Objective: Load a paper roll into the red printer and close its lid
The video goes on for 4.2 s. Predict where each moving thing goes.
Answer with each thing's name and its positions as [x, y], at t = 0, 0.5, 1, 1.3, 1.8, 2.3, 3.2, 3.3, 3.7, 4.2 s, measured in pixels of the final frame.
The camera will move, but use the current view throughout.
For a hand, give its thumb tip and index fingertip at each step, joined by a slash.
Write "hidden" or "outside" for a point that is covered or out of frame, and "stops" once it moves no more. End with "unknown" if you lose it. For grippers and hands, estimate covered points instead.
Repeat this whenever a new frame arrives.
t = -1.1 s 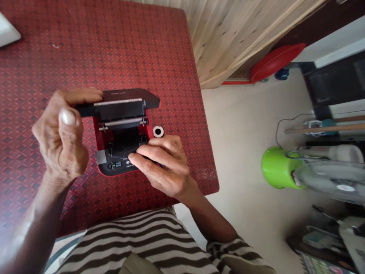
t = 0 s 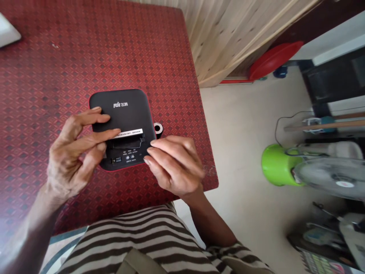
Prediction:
red and black printer: [123, 129] [123, 128] [123, 128] [123, 128] [123, 125] [119, 124] [124, 123] [124, 123] [124, 122] hidden
black paper roll with white ends: [119, 126] [119, 126] [119, 126] [119, 126] [119, 126] [133, 116] [155, 102] [154, 102] stops
black paper roll with white ends: [158, 130] [158, 130] [158, 130] [158, 130] [158, 130] [158, 130] [158, 130] [158, 130] [158, 130] [181, 123]
left hand: [103, 145]/[119, 129] [105, 154]/[96, 155] [103, 152]/[95, 151] [105, 151]/[94, 148] [89, 137]/[85, 135] [100, 121]/[103, 104] [99, 120]/[104, 121] stops
right hand: [147, 156]/[147, 154] [158, 151]/[156, 145] [156, 157]/[156, 145] [156, 156]/[167, 138] [155, 137]/[148, 135] unknown

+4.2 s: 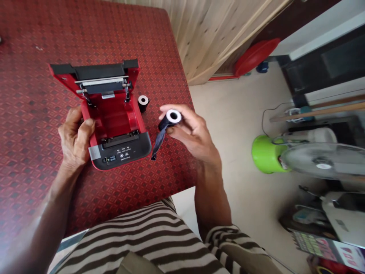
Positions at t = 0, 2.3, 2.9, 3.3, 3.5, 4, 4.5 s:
black paper roll with white ends: [171, 119] [115, 126] stops
right hand: [163, 131]/[160, 111] [131, 159]/[125, 148] [132, 165]/[131, 153] [135, 164]/[135, 152] [136, 163]/[135, 152] [154, 150]/[154, 149] [153, 150]/[150, 151]

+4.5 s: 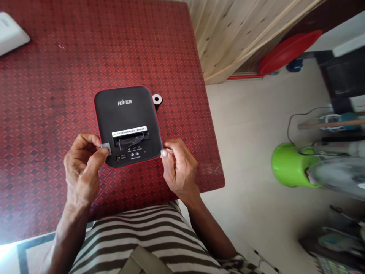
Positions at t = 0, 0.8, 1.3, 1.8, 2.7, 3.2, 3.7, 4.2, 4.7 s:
black paper roll with white ends: [157, 100] [157, 100] [157, 100] [157, 100] [157, 100] [157, 100] [178, 92] [121, 125] [125, 122]
black paper roll with white ends: [127, 124] [127, 124] [127, 124] [141, 126] [162, 130] stops
left hand: [106, 147]/[101, 147] [110, 146]/[99, 147] [83, 115]/[87, 126] [91, 103]/[92, 122] [95, 104]/[96, 117] [94, 104]/[96, 117] [95, 104]/[96, 118] stops
right hand: [164, 151]/[160, 152] [164, 151]/[160, 154] [137, 123]/[128, 124] unknown

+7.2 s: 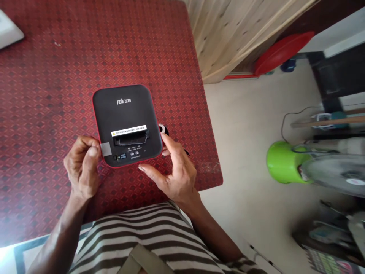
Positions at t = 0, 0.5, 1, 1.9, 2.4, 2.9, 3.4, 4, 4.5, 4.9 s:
black paper roll with white ends: [127, 122] [127, 122] [127, 122] [127, 122] [127, 122] [124, 123] [177, 88] [160, 95] stops
black paper roll with white ends: [163, 130] [163, 130] [163, 130] [163, 130] [163, 130] [163, 130] [163, 130] [163, 130] [161, 130] [176, 119]
right hand: [142, 165]/[162, 134] [144, 161]/[164, 137] [146, 164]/[168, 136] [176, 150]/[189, 127] [126, 119]/[123, 121] [121, 117]/[116, 119] [168, 99]/[173, 84] [157, 105]/[162, 92] [158, 135]/[153, 125] [168, 132]/[159, 110]

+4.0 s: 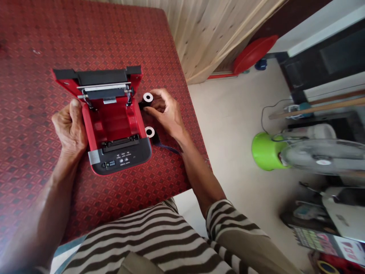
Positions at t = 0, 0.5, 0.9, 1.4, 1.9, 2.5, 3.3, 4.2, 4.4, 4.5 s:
black paper roll with white ends: [151, 134] [150, 134] [161, 124] [108, 130] [107, 132] [117, 132] stops
left hand: [76, 100]/[78, 125] [77, 99]/[80, 125] [77, 101]/[79, 126] [77, 102]/[80, 126] [77, 102]/[80, 126] [37, 83]/[65, 89] [83, 141]/[101, 113] [117, 177]/[115, 143] [64, 170]/[77, 144] [67, 158]/[77, 153]
right hand: [145, 109]/[149, 97] [148, 139]/[143, 129] [156, 136]/[146, 115] [113, 125]/[112, 128] [116, 132]/[111, 137] [133, 157]/[124, 151] [134, 162]/[130, 158] [137, 171]/[136, 158] [157, 154]/[157, 154] [158, 153]/[157, 155]

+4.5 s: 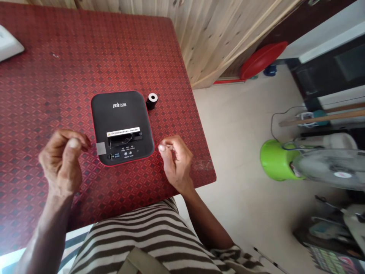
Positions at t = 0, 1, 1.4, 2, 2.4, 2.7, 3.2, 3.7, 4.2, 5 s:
black paper roll with white ends: [152, 100] [152, 100] [152, 100] [152, 100] [152, 100] [152, 100] [152, 100] [152, 100] [152, 100] [167, 100]
black paper roll with white ends: [123, 125] [123, 125] [123, 125] [123, 125] [123, 125] [119, 127] [120, 124] [160, 133] [156, 136] [156, 136]
left hand: [79, 144]/[87, 143] [102, 146]/[96, 152] [105, 145]/[95, 149] [105, 146]/[95, 153] [81, 128]/[81, 142] [83, 98]/[82, 118] [88, 101]/[84, 121] [90, 100]/[87, 120] [92, 100]/[88, 120] [92, 101]/[92, 119]
right hand: [160, 147]/[159, 150] [149, 155]/[153, 157] [149, 155]/[155, 157] [148, 155]/[152, 157] [143, 131]/[138, 133] [115, 118]/[111, 122] [119, 126]/[114, 120] [156, 138]/[158, 129] [166, 125]/[166, 115] [159, 120]/[149, 94]

